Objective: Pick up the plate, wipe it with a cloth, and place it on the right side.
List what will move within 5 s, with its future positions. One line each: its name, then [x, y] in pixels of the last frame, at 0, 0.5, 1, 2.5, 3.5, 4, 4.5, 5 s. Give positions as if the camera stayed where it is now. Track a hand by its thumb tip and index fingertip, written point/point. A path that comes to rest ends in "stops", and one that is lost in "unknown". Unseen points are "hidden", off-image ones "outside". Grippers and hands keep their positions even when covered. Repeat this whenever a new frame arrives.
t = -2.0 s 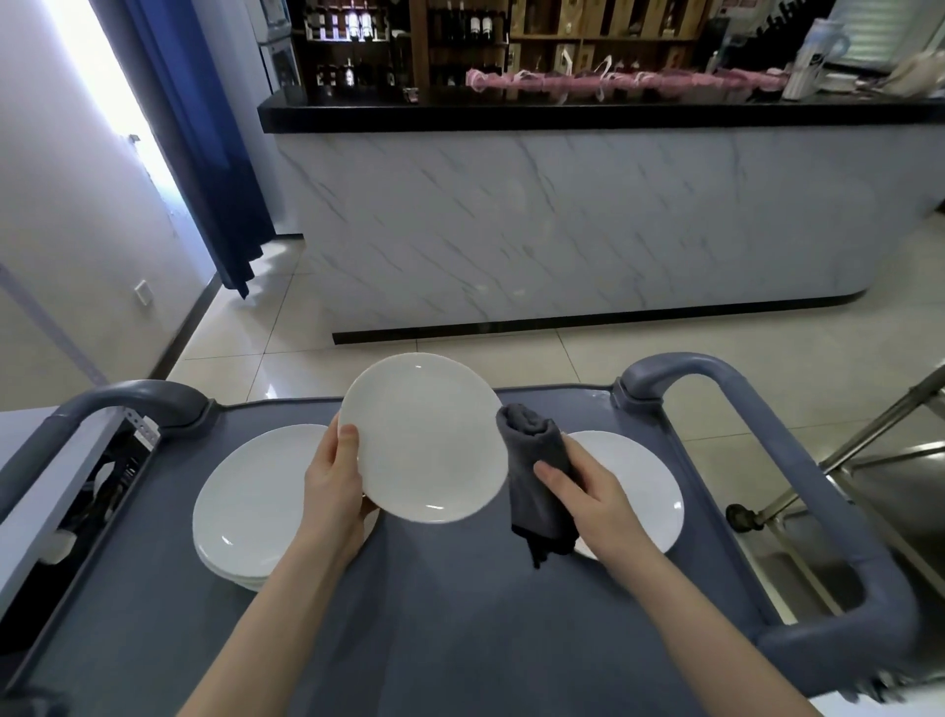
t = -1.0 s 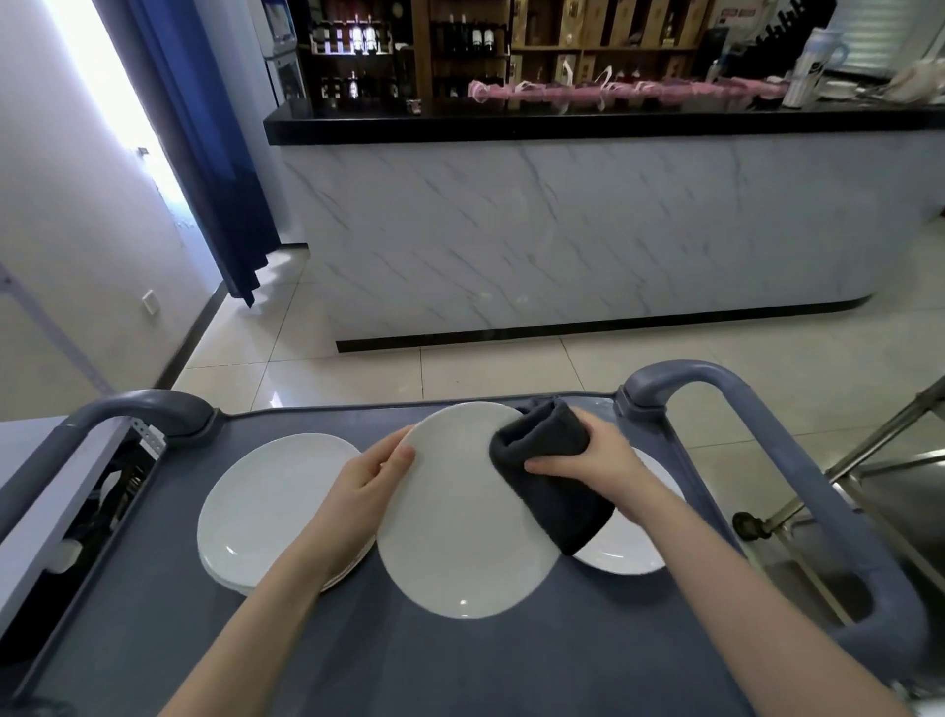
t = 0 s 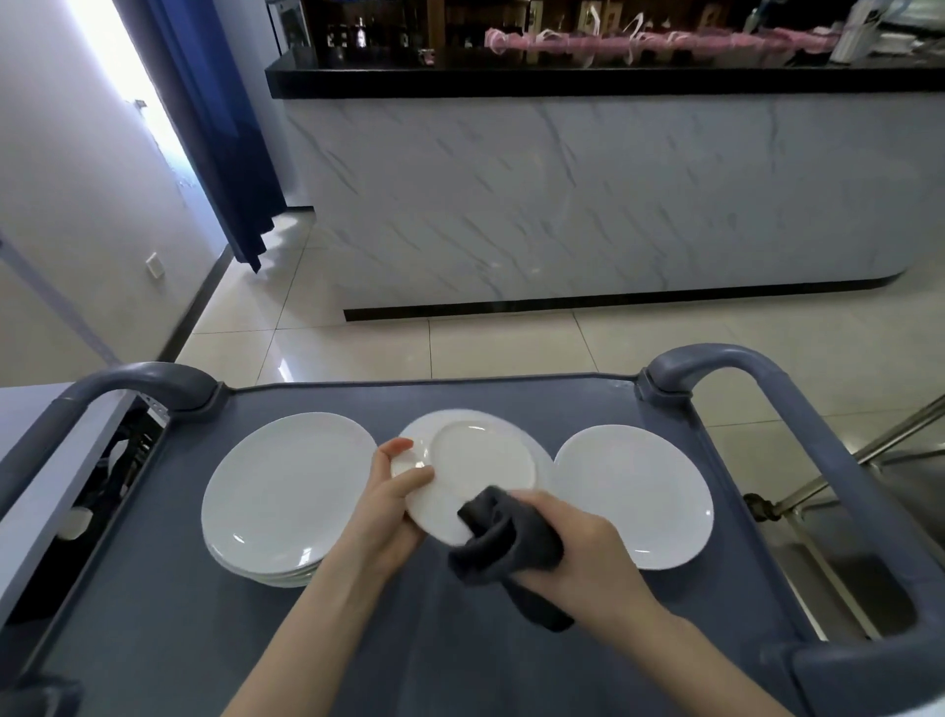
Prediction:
white round plate: [472, 476] [466, 469] [457, 477] [426, 483] [457, 475] [406, 454] [386, 448] [502, 432]
dark gray and purple cloth: [509, 550] [476, 493] [490, 429] [518, 466] [487, 444] [499, 498] [485, 576] [485, 576]
left hand: [430, 472]/[417, 444] [405, 427]/[416, 403] [392, 427]/[407, 408] [352, 435]/[348, 402] [391, 426]/[396, 398] [335, 418]/[332, 391] [313, 418]/[307, 396] [427, 413]/[424, 392]
right hand: [498, 569]/[493, 498] [465, 522]/[465, 451] [486, 444]/[486, 392] [491, 442]/[490, 411] [489, 468]/[484, 413] [502, 528]/[487, 473] [457, 505]/[444, 463] [578, 423]/[573, 436]

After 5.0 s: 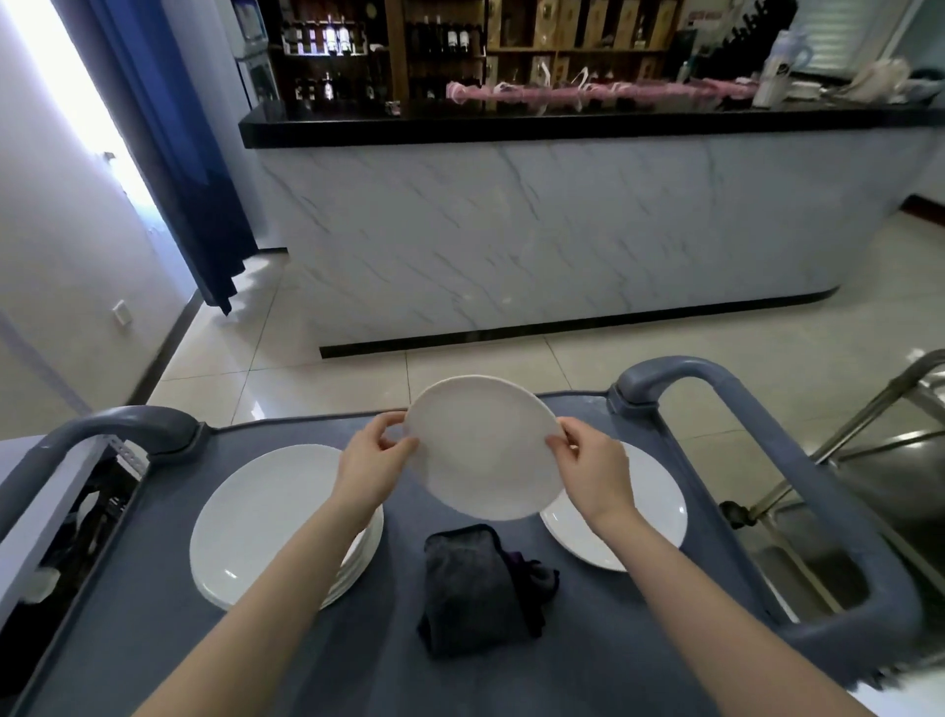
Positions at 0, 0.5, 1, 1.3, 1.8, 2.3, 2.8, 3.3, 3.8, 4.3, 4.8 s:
white round plate: [484, 448] [595, 481] [617, 495] stops
white round plate: [278, 523] [278, 523] [278, 523] [278, 523] [278, 523] [278, 523] [278, 523] [278, 523] [287, 525] [325, 495] [408, 465]
dark gray and purple cloth: [481, 590] [481, 590] [481, 590] [481, 590] [477, 598] [474, 603] [447, 548] [430, 555] [433, 542] [435, 544] [479, 523]
left hand: [413, 435]/[408, 416] [517, 482]/[522, 438] [546, 499]/[563, 468] [543, 498]/[564, 473] [474, 547]/[469, 522] [459, 562]/[442, 530] [410, 511]/[404, 500] [232, 556]/[222, 514] [211, 557]/[208, 516] [256, 514]/[230, 472] [341, 476]/[350, 453]
right hand: [554, 434]/[550, 447] [661, 478]/[655, 458] [685, 496]/[670, 490] [679, 496]/[666, 491] [531, 520]/[525, 506] [468, 567]/[484, 545] [439, 496]/[447, 498] [383, 486]/[390, 496] [378, 494]/[379, 508] [416, 475]/[416, 484] [483, 452]/[484, 457]

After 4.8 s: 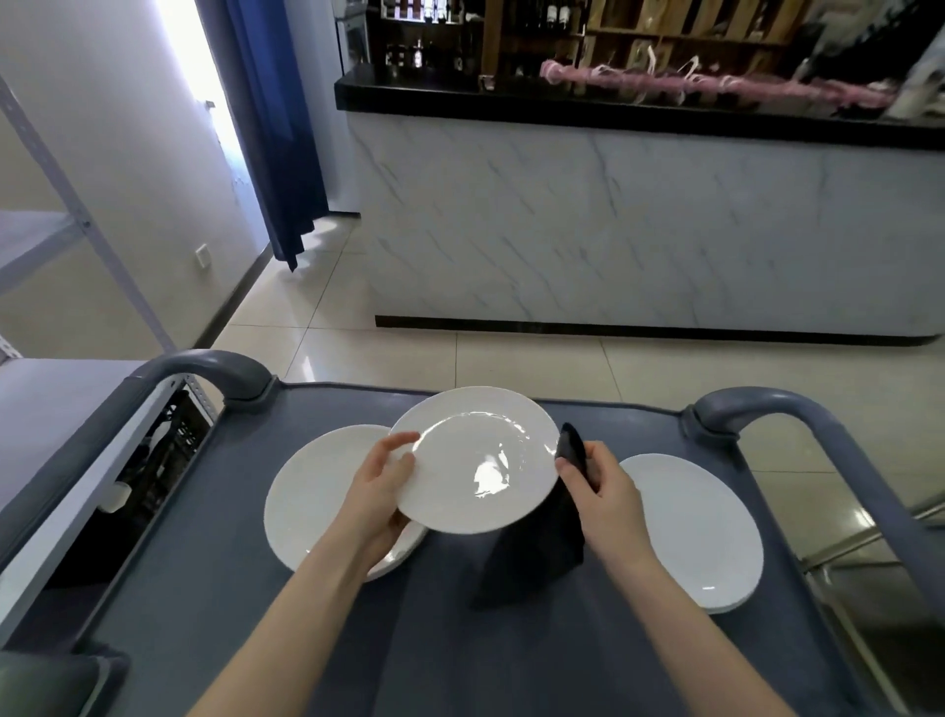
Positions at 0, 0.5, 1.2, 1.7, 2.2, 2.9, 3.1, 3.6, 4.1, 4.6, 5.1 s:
white round plate: [475, 458] [506, 437] [515, 450] [516, 478] [487, 474] [462, 480] [471, 490] [477, 497] [476, 474] [499, 526] [487, 516]
dark gray and purple cloth: [543, 532] [555, 519] [531, 535] [550, 522] [552, 560] [524, 523] [562, 561] [545, 523] [560, 547] [572, 495] [568, 505]
left hand: [409, 457]/[420, 436] [428, 411]/[437, 396] [419, 413]/[436, 394] [435, 420]/[446, 400] [394, 408]/[412, 395] [363, 415]/[385, 403] [378, 416]/[400, 402] [383, 435]/[399, 424] [381, 422]/[391, 409] [423, 455]/[432, 430] [410, 448]/[424, 428]
right hand: [560, 461]/[561, 466] [489, 505]/[474, 471] [446, 477]/[428, 423] [482, 447]/[477, 394] [498, 521]/[488, 461] [473, 578]/[444, 527] [512, 477]/[501, 428] [508, 528]/[486, 512] [531, 502]/[545, 441] [536, 449]/[519, 446] [536, 485]/[543, 475]

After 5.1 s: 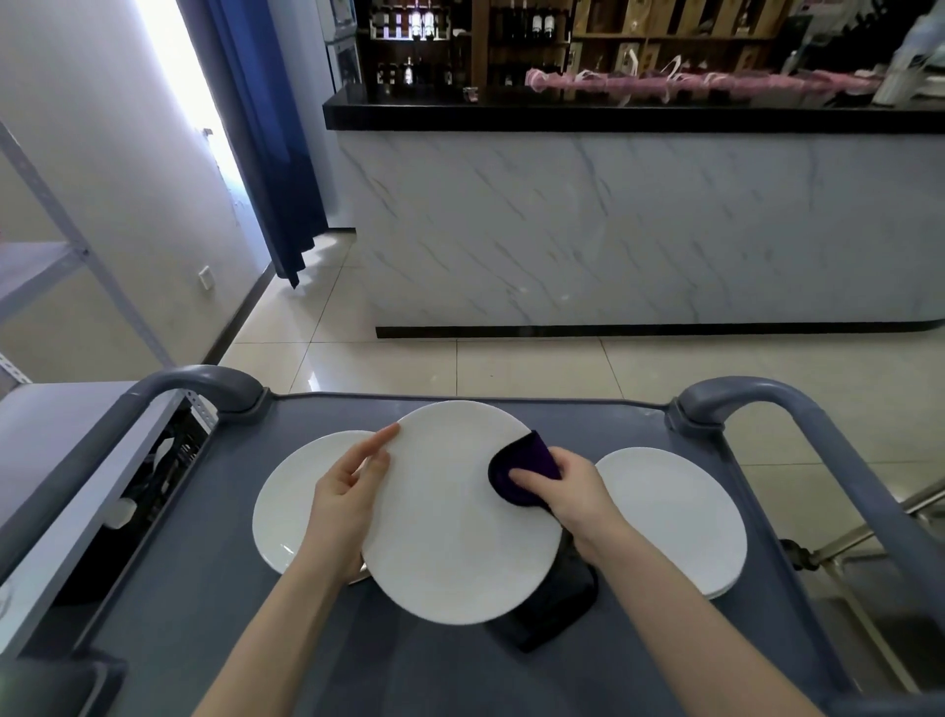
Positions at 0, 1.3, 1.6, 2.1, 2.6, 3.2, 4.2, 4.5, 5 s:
white round plate: [462, 512] [462, 545] [481, 456] [488, 506] [458, 491] [481, 555] [466, 532] [443, 474] [463, 542]
dark gray and purple cloth: [534, 495] [531, 504] [548, 541] [564, 482] [539, 530] [532, 501] [522, 483] [522, 544] [534, 498]
left hand: [384, 448]/[397, 428] [444, 441]/[449, 411] [419, 474]/[409, 448] [436, 480]/[444, 437] [402, 473]/[400, 443] [452, 488]/[467, 464] [429, 480]/[439, 439] [391, 458]/[375, 430] [441, 473]/[450, 434]
right hand: [510, 479]/[517, 469] [508, 484]/[503, 479] [541, 467]/[535, 459] [535, 457]/[530, 447] [520, 495]/[520, 474] [505, 480]/[498, 476] [497, 459]/[494, 454] [503, 505]/[497, 490] [506, 473]/[497, 460]

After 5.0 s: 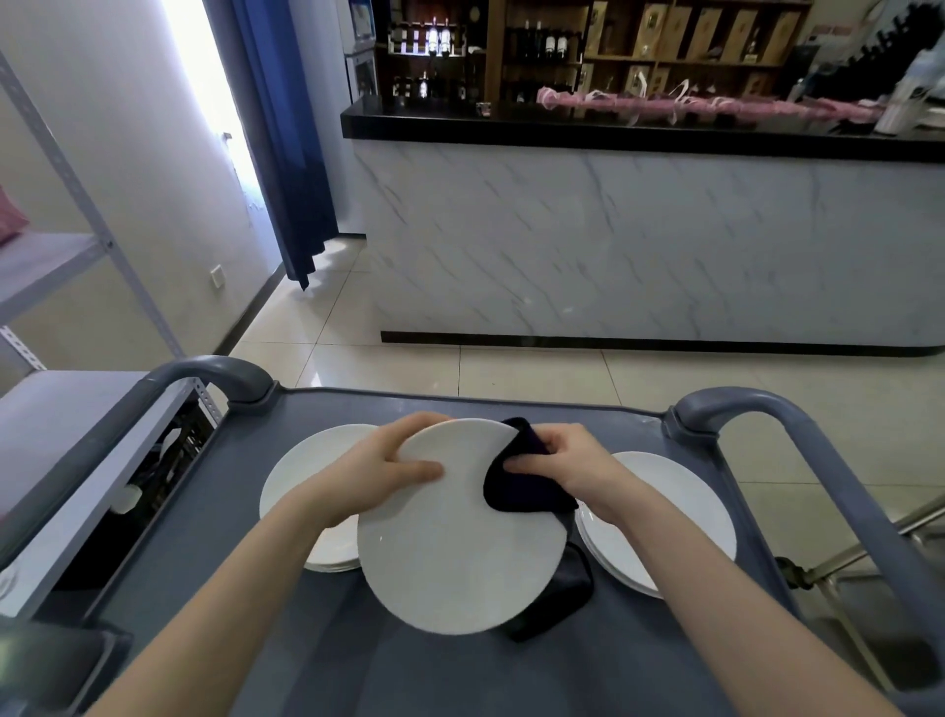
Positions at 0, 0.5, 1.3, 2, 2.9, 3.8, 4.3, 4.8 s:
white round plate: [462, 526] [473, 458] [456, 500] [462, 500] [454, 491] [458, 478] [452, 473] [436, 464]
dark gray and purple cloth: [532, 488] [529, 536] [540, 500] [533, 474] [531, 475] [502, 552] [491, 485] [456, 505]
left hand: [444, 460]/[455, 423] [421, 463]/[415, 437] [414, 443]/[421, 422] [436, 424]/[438, 394] [413, 435]/[418, 406] [436, 424]/[427, 433] [409, 439]/[408, 395] [392, 441]/[400, 398]
right hand: [505, 464]/[497, 451] [526, 478]/[519, 471] [514, 459]/[507, 448] [507, 446]/[500, 435] [504, 449]/[499, 441] [509, 546]/[497, 491] [455, 456]/[455, 406] [414, 504]/[406, 443]

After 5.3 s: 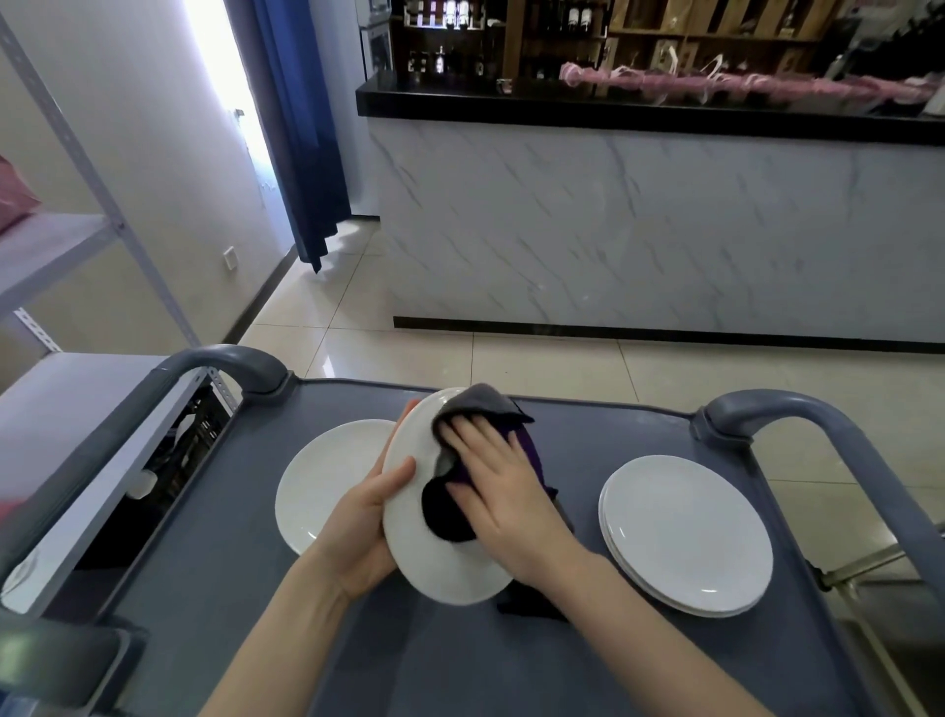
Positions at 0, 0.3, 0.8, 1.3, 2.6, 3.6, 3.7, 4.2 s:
white round plate: [459, 495] [458, 490] [439, 452] [431, 455] [654, 497] [703, 528] stops
dark gray and purple cloth: [484, 480] [488, 464] [489, 516] [524, 543] stops
left hand: [423, 460]/[430, 405] [413, 455]/[417, 403] [406, 425]/[416, 403] [383, 422]/[394, 403] [559, 474]/[564, 442] [613, 503]/[627, 491] [618, 505]/[618, 485] [444, 472]/[464, 459]
right hand: [451, 477]/[441, 418] [477, 431]/[477, 384] [433, 524]/[433, 460] [513, 536]/[513, 472] [721, 511]/[734, 482] [766, 550]/[755, 543] [766, 547]/[754, 535] [559, 496]/[552, 476]

